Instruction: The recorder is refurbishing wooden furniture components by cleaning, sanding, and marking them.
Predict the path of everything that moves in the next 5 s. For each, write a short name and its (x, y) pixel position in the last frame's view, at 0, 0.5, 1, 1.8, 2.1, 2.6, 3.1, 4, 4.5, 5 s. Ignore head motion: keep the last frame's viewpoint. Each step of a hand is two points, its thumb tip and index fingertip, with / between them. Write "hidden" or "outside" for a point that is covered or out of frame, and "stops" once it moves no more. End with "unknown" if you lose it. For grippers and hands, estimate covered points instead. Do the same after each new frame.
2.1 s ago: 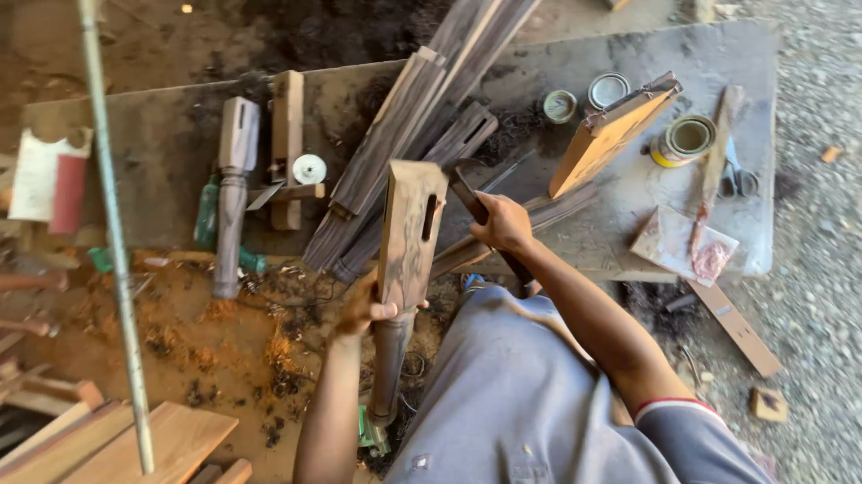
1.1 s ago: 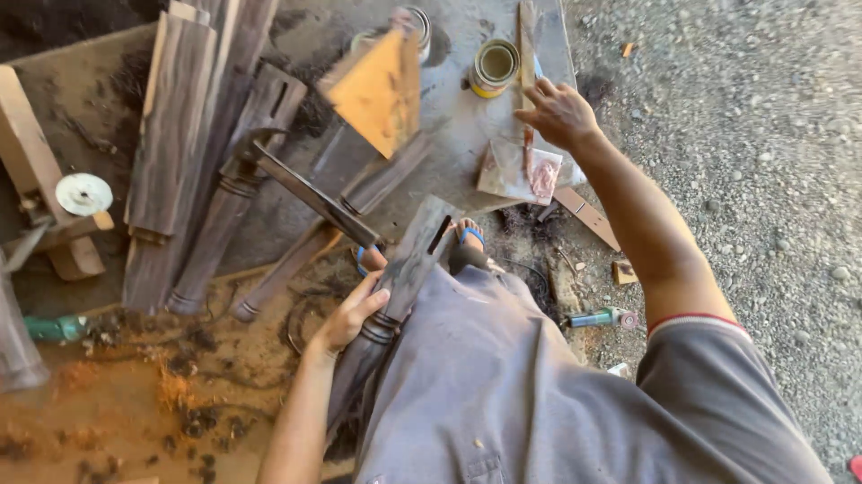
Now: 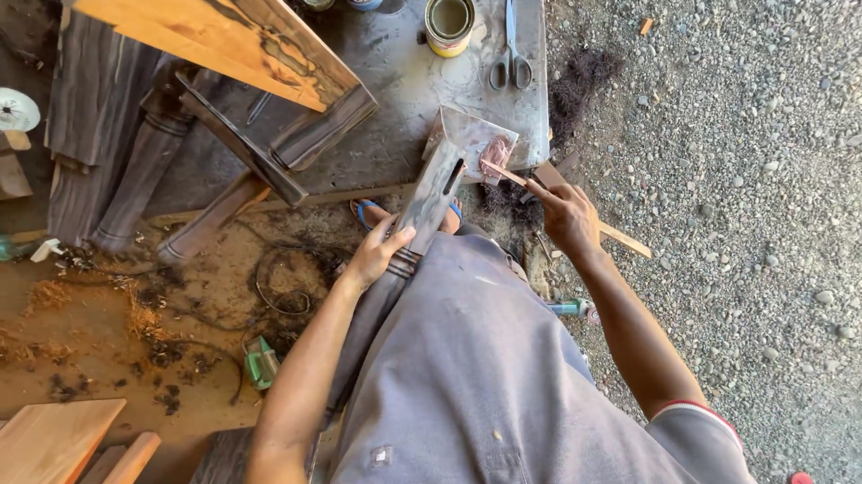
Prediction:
turned wooden leg with mortise slots: (411, 235) (417, 239) (422, 231) (427, 231) (428, 229) (425, 230) (420, 243) (428, 231) stops
flat wooden glue stick: (566, 210) (571, 212) (603, 197) (598, 220) (587, 233) (593, 246) (537, 216) (596, 243) (583, 239) (595, 256)
left hand: (410, 229)/(417, 215) (419, 238)/(409, 219) (432, 246)/(398, 215) (438, 249)/(402, 214) (439, 250)/(405, 214) (433, 246)/(401, 215) (419, 238)/(420, 225) (438, 250)/(402, 215) stops
right hand: (547, 197)/(528, 183) (548, 201)/(534, 190) (537, 195)/(521, 186) (550, 192)/(522, 187) (539, 211)/(504, 197) (537, 222)/(507, 212) (524, 213)/(513, 195) (551, 215)/(528, 205) (532, 213)/(511, 204) (543, 233)/(514, 225)

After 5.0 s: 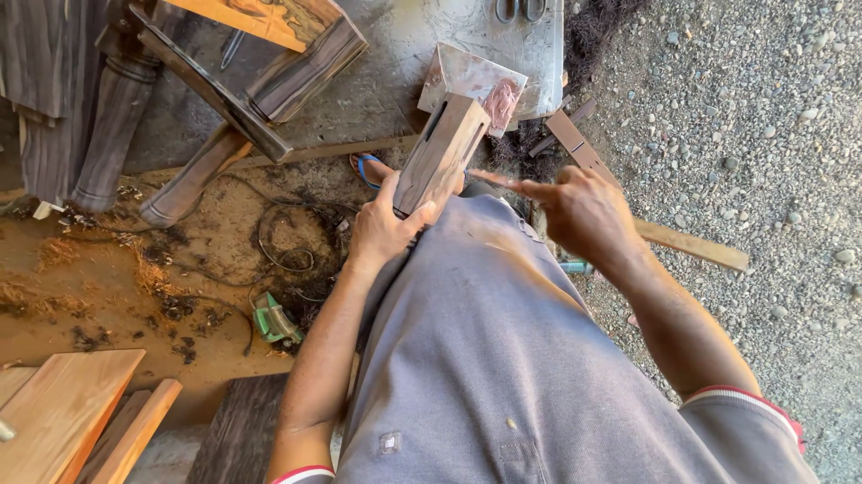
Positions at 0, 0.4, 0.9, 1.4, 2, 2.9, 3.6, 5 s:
turned wooden leg with mortise slots: (422, 186) (414, 195) (413, 191) (415, 191) (414, 196) (84, 247) outside outside
flat wooden glue stick: (606, 219) (603, 167) (603, 172) (617, 158) (630, 146) (541, 11) stops
left hand: (431, 208)/(400, 170) (420, 205)/(400, 173) (418, 204)/(398, 173) (424, 209)/(399, 175) (418, 215)/(400, 182) (117, 285)/(31, 184) (35, 92)/outside (9, 65)/outside
right hand: (551, 189)/(519, 180) (560, 152)/(550, 141) (562, 167)/(549, 155) (554, 145)/(527, 141) (587, 132)/(566, 123) (482, 20)/outside (199, 37)/outside outside

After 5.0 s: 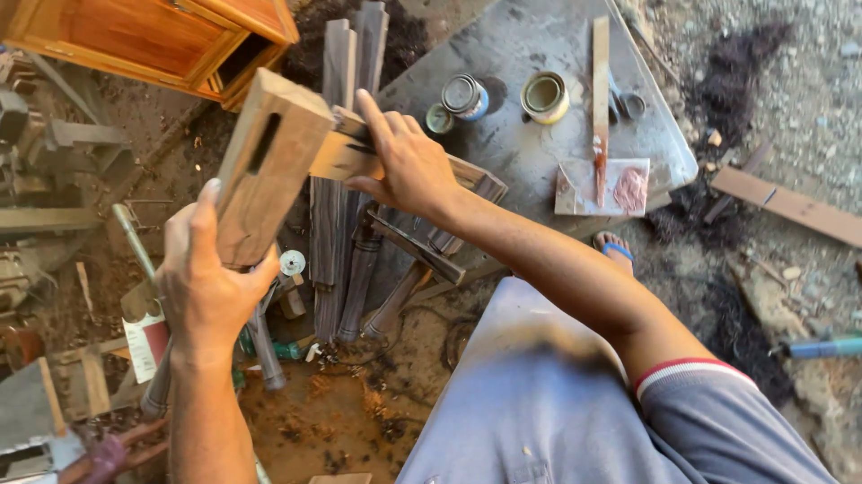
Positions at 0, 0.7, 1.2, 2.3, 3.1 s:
turned wooden leg with mortise slots: (249, 215) (257, 218) (217, 242) (216, 234) (219, 290)
claw hammer: (411, 245) (411, 245) (411, 245) (397, 249) (539, 41)
left hand: (273, 248)/(211, 184) (291, 249)/(228, 202) (272, 240)/(209, 203) (267, 250)/(197, 195) (271, 283)/(210, 267)
right hand: (351, 185)/(371, 86) (372, 171)/(332, 89) unknown

